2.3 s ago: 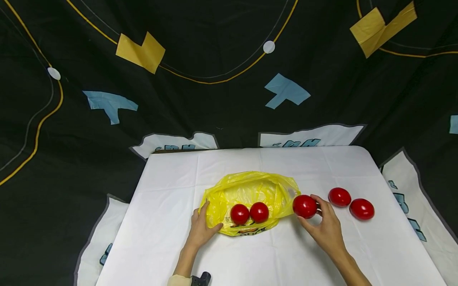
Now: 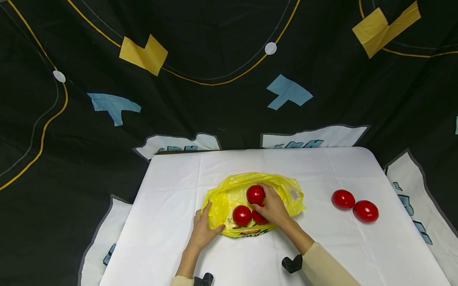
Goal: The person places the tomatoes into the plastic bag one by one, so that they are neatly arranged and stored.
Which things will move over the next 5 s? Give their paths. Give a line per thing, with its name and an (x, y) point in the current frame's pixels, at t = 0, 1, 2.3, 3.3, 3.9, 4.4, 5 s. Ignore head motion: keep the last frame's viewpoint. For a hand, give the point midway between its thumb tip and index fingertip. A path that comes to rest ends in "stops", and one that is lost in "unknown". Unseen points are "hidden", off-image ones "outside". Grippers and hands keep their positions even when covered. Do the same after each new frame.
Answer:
red tomato: (255, 195) (248, 194) (240, 194) stops
right hand: (249, 194) (242, 192) (234, 192) (231, 192) (230, 193) (235, 190) (249, 187)

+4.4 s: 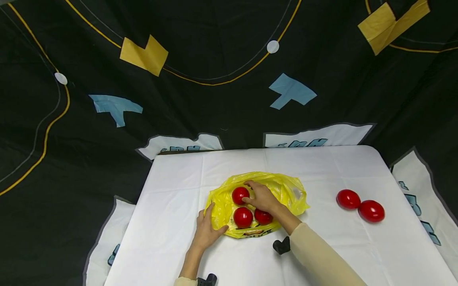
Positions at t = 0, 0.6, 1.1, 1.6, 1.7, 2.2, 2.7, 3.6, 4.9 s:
right hand: (237, 191) (251, 187) (261, 190) (279, 195) (285, 195) (315, 201) (341, 207) (365, 209) (372, 209)

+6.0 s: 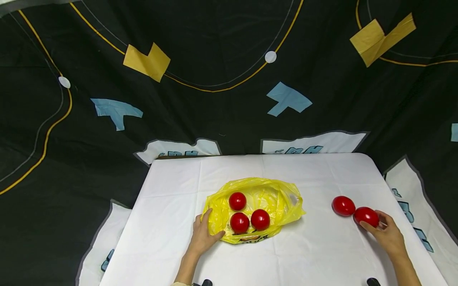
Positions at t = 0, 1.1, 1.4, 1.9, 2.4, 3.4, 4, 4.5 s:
red tomato: (366, 218) (368, 220) (363, 217) (352, 214) (337, 212) (308, 210) (295, 208) (291, 202)
right hand: (363, 213) (366, 216) (360, 213) (347, 212) (332, 211) (303, 208) (289, 206) (285, 201)

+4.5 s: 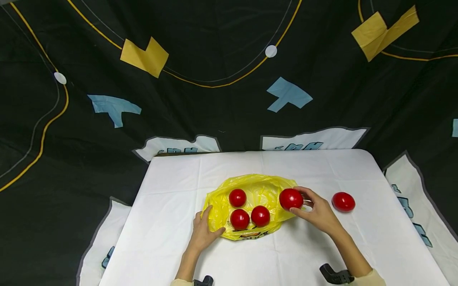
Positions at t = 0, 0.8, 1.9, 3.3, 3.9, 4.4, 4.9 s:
red tomato: (291, 199) (281, 198) (269, 197) (259, 197) (256, 198) stops
right hand: (285, 197) (274, 196) (263, 195) (252, 195) stops

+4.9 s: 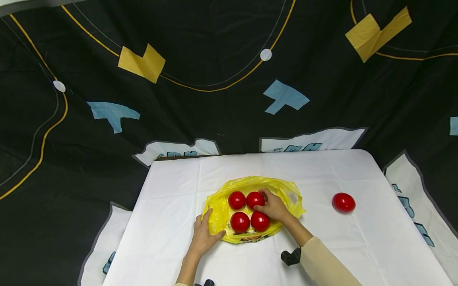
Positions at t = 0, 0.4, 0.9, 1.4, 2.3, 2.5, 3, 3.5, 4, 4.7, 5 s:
right hand: (250, 198) (253, 198) (257, 196) (264, 197) (312, 188) (327, 191) (338, 200) (338, 201) (339, 202) (336, 204) (331, 199)

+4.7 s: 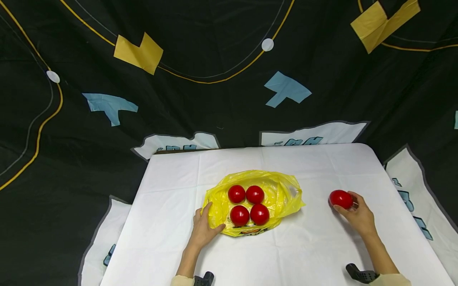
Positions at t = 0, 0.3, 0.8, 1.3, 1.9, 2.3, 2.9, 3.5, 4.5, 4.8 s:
red tomato: (341, 200) (337, 195) (331, 191) (324, 191) (309, 192) (301, 191) (289, 194) (282, 196) (278, 200) (276, 200)
right hand: (336, 198) (331, 194) (325, 190) (318, 190) (303, 191) (294, 191) (282, 193) (276, 195) (271, 199) (270, 200)

